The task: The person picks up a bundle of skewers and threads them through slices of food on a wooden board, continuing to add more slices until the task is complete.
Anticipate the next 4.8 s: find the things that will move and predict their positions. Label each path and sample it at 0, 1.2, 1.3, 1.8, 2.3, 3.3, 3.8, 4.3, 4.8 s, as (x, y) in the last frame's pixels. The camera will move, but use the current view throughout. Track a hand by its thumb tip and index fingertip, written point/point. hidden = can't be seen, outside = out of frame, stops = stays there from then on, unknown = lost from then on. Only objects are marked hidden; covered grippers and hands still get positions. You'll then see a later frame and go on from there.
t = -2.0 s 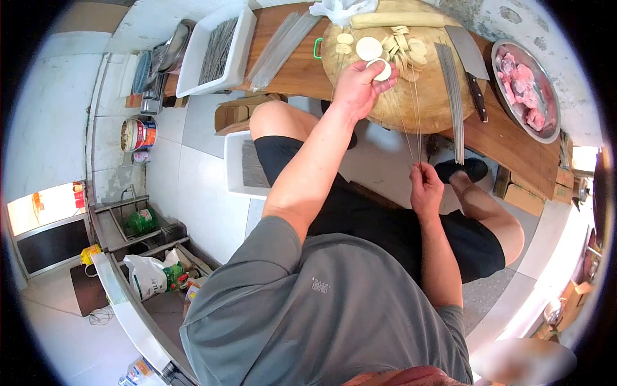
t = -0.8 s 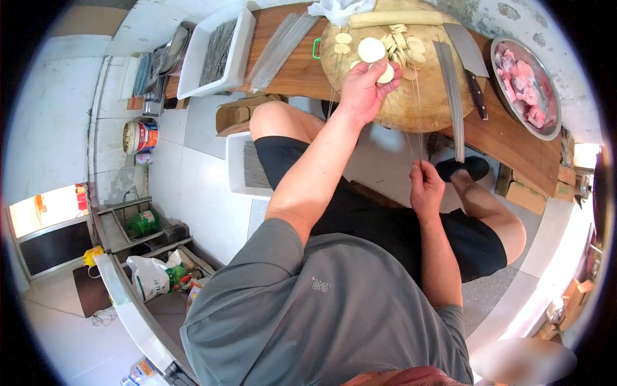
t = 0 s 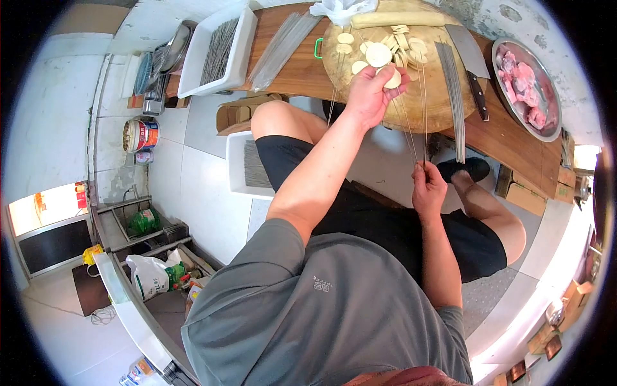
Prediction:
skewer pair with two yam slices: (385, 68) (384, 70) (383, 70) (382, 73) (385, 75) (389, 79) (393, 80) (395, 83) (401, 95)
left hand: (388, 67)/(394, 65) (380, 59)/(387, 55) (379, 59)/(385, 54) (380, 63)/(387, 61) (382, 60)/(387, 58) (380, 54)/(390, 57) (386, 57)/(396, 62) (389, 61)/(400, 65) (398, 74)/(405, 78)

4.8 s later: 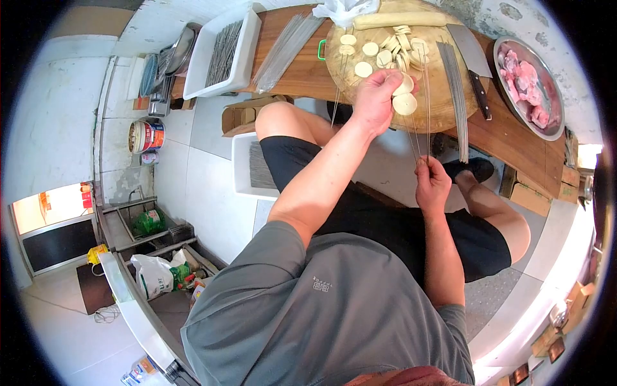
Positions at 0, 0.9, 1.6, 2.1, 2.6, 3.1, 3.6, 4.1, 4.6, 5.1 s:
skewer pair with two yam slices: (403, 95) (345, 59) (344, 43) stops
small bunch of metal skewers: (428, 124) (439, 114) (435, 109) (435, 114) (433, 119) (420, 120) (411, 122) (412, 124) stops
left hand: (399, 74)/(406, 78) (338, 44)/(336, 47) (378, 62)/(368, 50) (387, 60)/(378, 50) (389, 66)/(380, 56) (376, 65)/(377, 65) (372, 63)/(379, 61) (375, 62)/(380, 61) (379, 63)/(385, 60) (382, 67)/(389, 66)
right hand: (422, 162)/(420, 160) (430, 156)/(428, 152) (430, 152)/(427, 146) (433, 158)/(430, 151) (429, 160)/(429, 158) (423, 163)/(423, 162) (422, 165)/(421, 167) stops

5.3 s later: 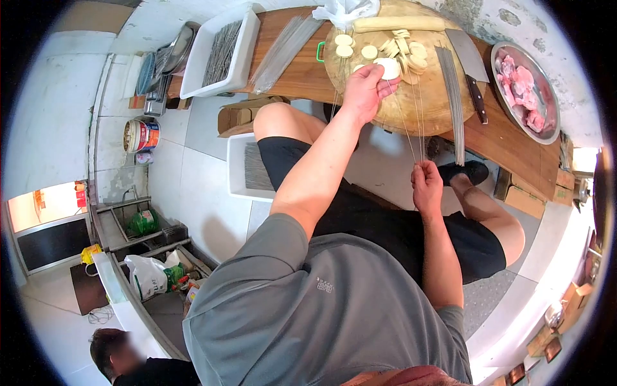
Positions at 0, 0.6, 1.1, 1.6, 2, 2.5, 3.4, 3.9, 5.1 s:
round yam slice: (388, 69) (394, 77) (404, 85) (405, 95) (412, 102) (418, 101) (412, 103) (402, 108) (403, 108)
round yam slice: (360, 69) (360, 69) (360, 69) (360, 69) (360, 69) (360, 69) (370, 70) (382, 68) (382, 65)
left hand: (380, 66)/(387, 66) (385, 72)/(391, 75) (395, 81)/(402, 83) (397, 86)/(404, 89) (405, 97)/(412, 98) (405, 93)/(413, 97) (371, 71)/(368, 69) (374, 68)/(382, 67) (375, 66)/(379, 63)

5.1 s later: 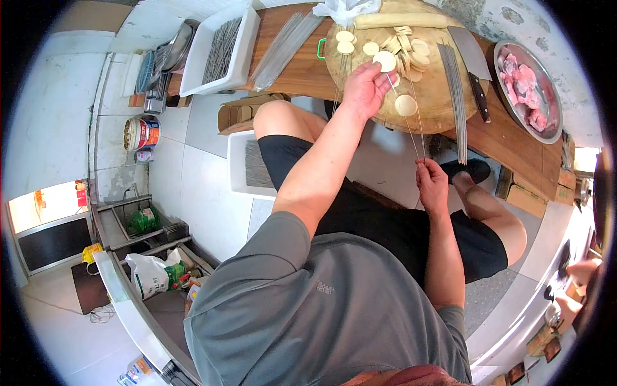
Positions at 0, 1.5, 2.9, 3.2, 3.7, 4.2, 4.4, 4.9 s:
round yam slice: (406, 105) (409, 104) (412, 104) (415, 105) (416, 110) (416, 115) stops
round yam slice: (385, 62) (394, 67) (407, 81) (411, 84) (412, 90) stops
left hand: (377, 63)/(382, 60) (385, 64)/(393, 65) (398, 76)/(406, 78) (403, 79)/(409, 81) (403, 85)/(411, 87) (405, 90)/(411, 94) (405, 90)/(410, 92) (417, 105)/(421, 104)

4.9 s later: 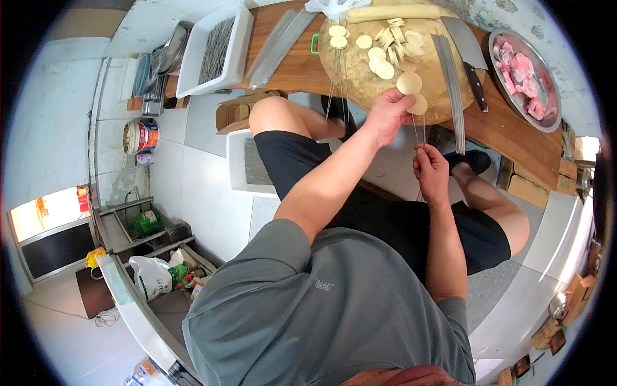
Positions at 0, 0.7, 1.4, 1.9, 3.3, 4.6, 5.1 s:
small bunch of metal skewers: (418, 117) (417, 115) (411, 114) (409, 113) (401, 107) (406, 108) (407, 109)
round yam slice: (416, 104) (411, 99) (402, 89) (395, 78) (369, 50) (383, 58) (383, 59)
round yam slice: (409, 83) (402, 78) (392, 68) (384, 59) (357, 31) (372, 37) (373, 38)
left hand: (411, 95)/(416, 95) (404, 87)/(409, 85) (400, 81)/(401, 76) (394, 72)/(395, 65) (373, 47)/(371, 40) (387, 54)/(387, 47) (384, 51)/(388, 48)

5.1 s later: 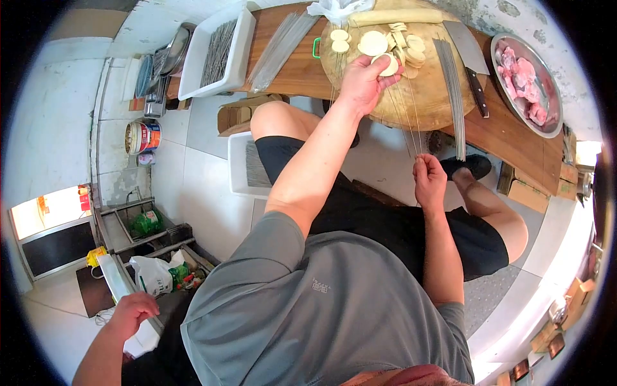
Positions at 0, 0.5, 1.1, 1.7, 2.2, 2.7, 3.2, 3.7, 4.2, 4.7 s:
round yam slice: (385, 65) (386, 68) (389, 73) (389, 72) (392, 75) (391, 75) (390, 79) (395, 85) stops
round yam slice: (374, 43) (374, 47) (376, 51) (376, 50) (381, 54) (381, 54) (380, 58) (386, 64) stops

